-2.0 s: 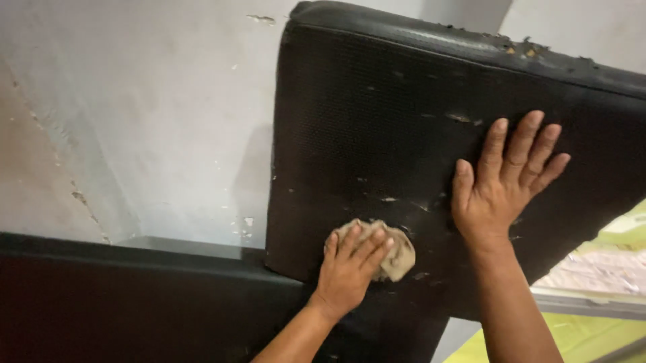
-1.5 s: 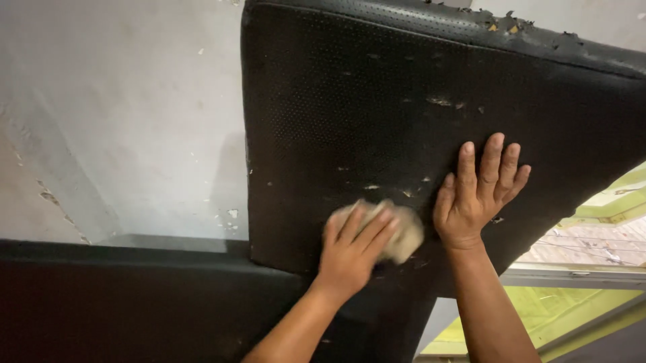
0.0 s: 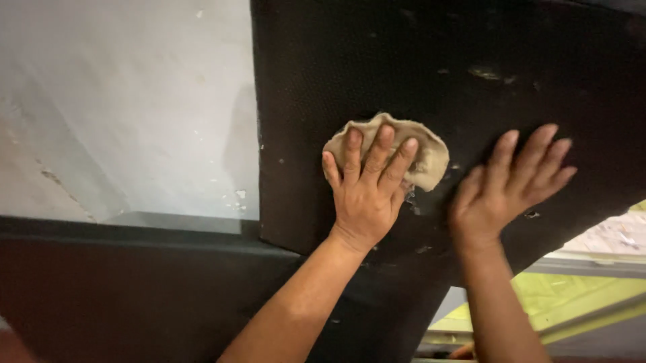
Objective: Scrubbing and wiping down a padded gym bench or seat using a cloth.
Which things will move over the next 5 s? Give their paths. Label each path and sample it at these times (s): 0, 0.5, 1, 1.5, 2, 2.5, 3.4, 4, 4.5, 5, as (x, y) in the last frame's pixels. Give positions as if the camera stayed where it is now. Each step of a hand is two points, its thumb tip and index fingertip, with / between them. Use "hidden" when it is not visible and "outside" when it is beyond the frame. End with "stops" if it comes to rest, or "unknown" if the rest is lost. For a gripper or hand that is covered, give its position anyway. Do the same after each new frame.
beige and dark grey cleaning cloth: (389, 153) (330, 241) (320, 207) (364, 193) (376, 224) (474, 154) (529, 150) outside outside (576, 205)
worn black padded seat cushion: (424, 121) (438, 129) (443, 129) (440, 126) (435, 132) (448, 130) (507, 165) (492, 135) (491, 137) (479, 156)
left hand: (406, 173)/(415, 143) (341, 253)/(345, 230) (344, 228)/(337, 197) (378, 211)/(383, 181) (386, 234)/(403, 215) (489, 184)/(529, 139) (635, 64)/outside outside outside outside
right hand: (474, 175)/(505, 139) (402, 235)/(424, 210) (403, 236)/(424, 213) (403, 237)/(423, 213) (404, 242)/(423, 218) (422, 248)/(442, 225) (494, 168)/(528, 138) (629, 92)/outside outside (536, 211)/(573, 187)

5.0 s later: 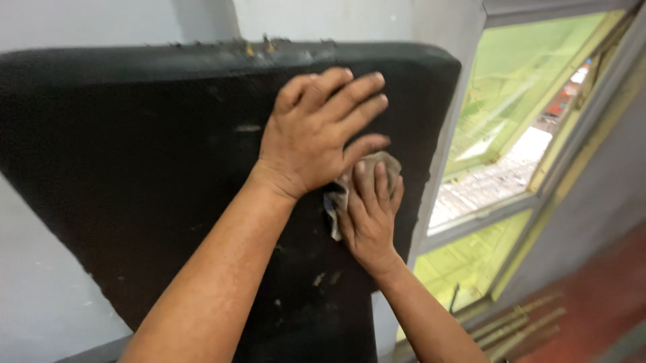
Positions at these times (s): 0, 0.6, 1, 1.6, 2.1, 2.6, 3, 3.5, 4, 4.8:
beige and dark grey cleaning cloth: (361, 190) (381, 223) (400, 234) (406, 261) (399, 269) (373, 286) (368, 287) (386, 278) (318, 320) (278, 282)
worn black padded seat cushion: (237, 192) (247, 192) (250, 192) (255, 192) (252, 195) (256, 194) (267, 191) (262, 193) (249, 190) (255, 177)
left hand: (383, 140)/(377, 101) (384, 167)/(391, 129) (398, 206)/(412, 161) (383, 226)/(406, 176) (388, 213)/(393, 201) (386, 237)/(400, 212) (336, 282)/(353, 254) (317, 266)/(343, 248) (308, 285)/(333, 255) (273, 298)/(255, 286)
right hand: (343, 205)/(351, 178) (365, 233)/(377, 209) (386, 243)/(404, 220) (407, 255)/(423, 244) (398, 263)/(409, 249) (364, 298)/(363, 275) (363, 288)/(371, 271) (374, 284)/(374, 274) (303, 334)/(299, 331) (302, 266)/(292, 249)

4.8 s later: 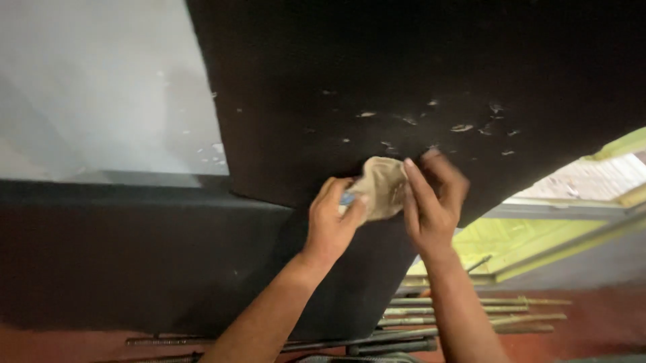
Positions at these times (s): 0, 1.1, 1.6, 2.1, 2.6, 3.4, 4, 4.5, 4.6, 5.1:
beige and dark grey cleaning cloth: (378, 189) (270, 165) (358, 209) (246, 163) (325, 144) (383, 162) outside outside outside outside
worn black padded seat cushion: (409, 71) (397, 78) (395, 81) (397, 84) (403, 70) (429, 53) (460, 56) (437, 55) (438, 55) (441, 62)
left hand: (363, 200)/(351, 183) (281, 182)/(271, 164) (382, 228)/(373, 205) (272, 166)/(238, 164) (367, 178)/(348, 149) (402, 185)/(405, 164) (475, 43)/outside (504, 18)/outside outside outside
right hand: (411, 184)/(411, 163) (395, 162)/(403, 131) (396, 163)/(403, 133) (398, 163)/(405, 134) (403, 160)/(411, 131) (411, 158)/(420, 129) (530, 72)/(594, 20) outside outside outside

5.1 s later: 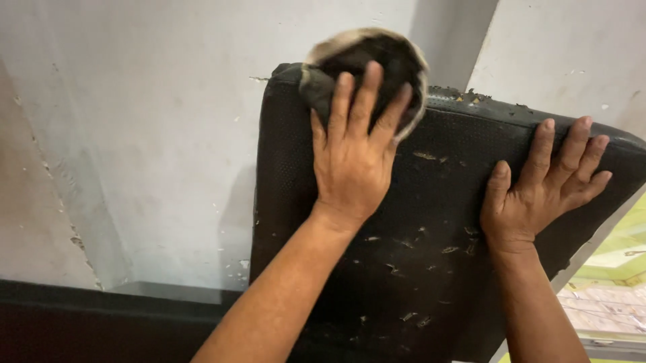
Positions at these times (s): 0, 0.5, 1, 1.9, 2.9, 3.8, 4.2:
beige and dark grey cleaning cloth: (365, 83) (326, 90) (541, 105) (561, 148) (544, 170) (569, 123) outside
worn black padded seat cushion: (414, 212) (407, 214) (412, 210) (424, 207) (419, 208) (439, 201) (419, 201)
left hand: (397, 136)/(415, 98) (385, 144)/(391, 97) (532, 163)/(573, 132) (564, 192)/(578, 111) (593, 166)/(582, 101) (581, 181)/(575, 88) (585, 163)/(594, 107)
right hand: (505, 161)/(547, 122) (508, 158)/(549, 119) (551, 190)/(608, 152) (511, 182)/(530, 164) (499, 197)/(525, 154) (544, 141)/(566, 106) (612, 186)/outside

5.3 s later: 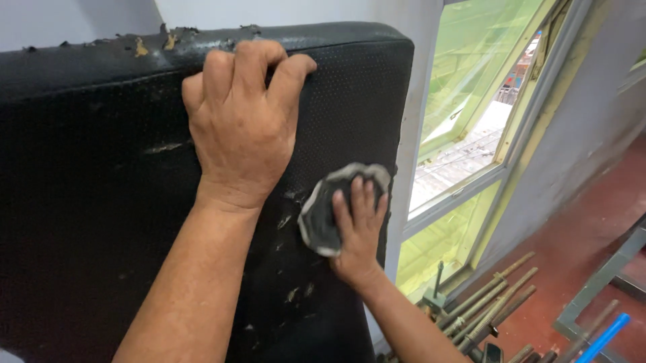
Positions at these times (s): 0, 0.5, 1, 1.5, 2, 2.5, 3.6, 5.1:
beige and dark grey cleaning cloth: (343, 207) (358, 125) (367, 188) (330, 198) (356, 99) (319, 40) (302, 82) (269, 59)
worn black padded seat cushion: (192, 207) (193, 204) (189, 208) (190, 207) (176, 206) (175, 198) (168, 206) (219, 199)
left hand: (286, 73)/(301, 64) (295, 107)/(304, 73) (279, 105)/(301, 71) (295, 103)/(298, 73) (308, 116)/(298, 39) (248, 97)/(238, 12) (305, 109)/(283, 39) (310, 110)/(284, 30)
right hand: (323, 228)/(338, 188) (308, 160)/(348, 105) (341, 213)/(362, 171) (304, 230)/(320, 183) (303, 144)/(324, 91) (260, 89)/(295, 24) (248, 168)/(265, 89) (345, 115)/(345, 48)

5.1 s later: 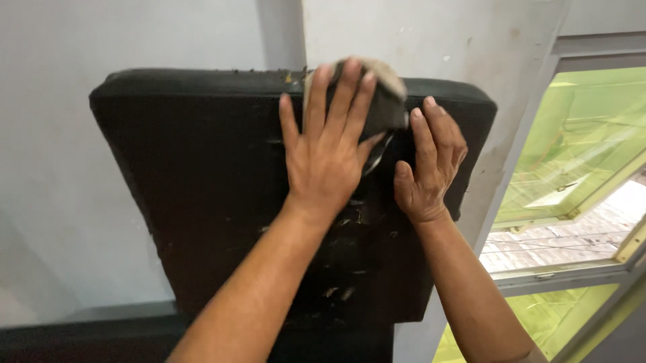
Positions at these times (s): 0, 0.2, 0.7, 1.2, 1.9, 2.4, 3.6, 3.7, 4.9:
beige and dark grey cleaning cloth: (358, 106) (344, 216) (330, 230) (288, 207) (296, 105) (331, 147) outside outside outside
worn black padded seat cushion: (293, 197) (299, 195) (303, 199) (306, 194) (305, 198) (322, 207) outside outside outside
left hand: (381, 149)/(374, 89) (357, 238)/(353, 195) (341, 251)/(331, 208) (294, 216)/(278, 175) (311, 115)/(291, 63) (341, 163)/(329, 112) outside/(423, 351) outside outside
right hand: (402, 161)/(419, 110) (399, 156)/(409, 114) (399, 148)/(403, 117) (405, 155)/(420, 121) (387, 116)/(424, 79) (366, 180)/(388, 122) outside/(428, 332) outside/(431, 347) outside

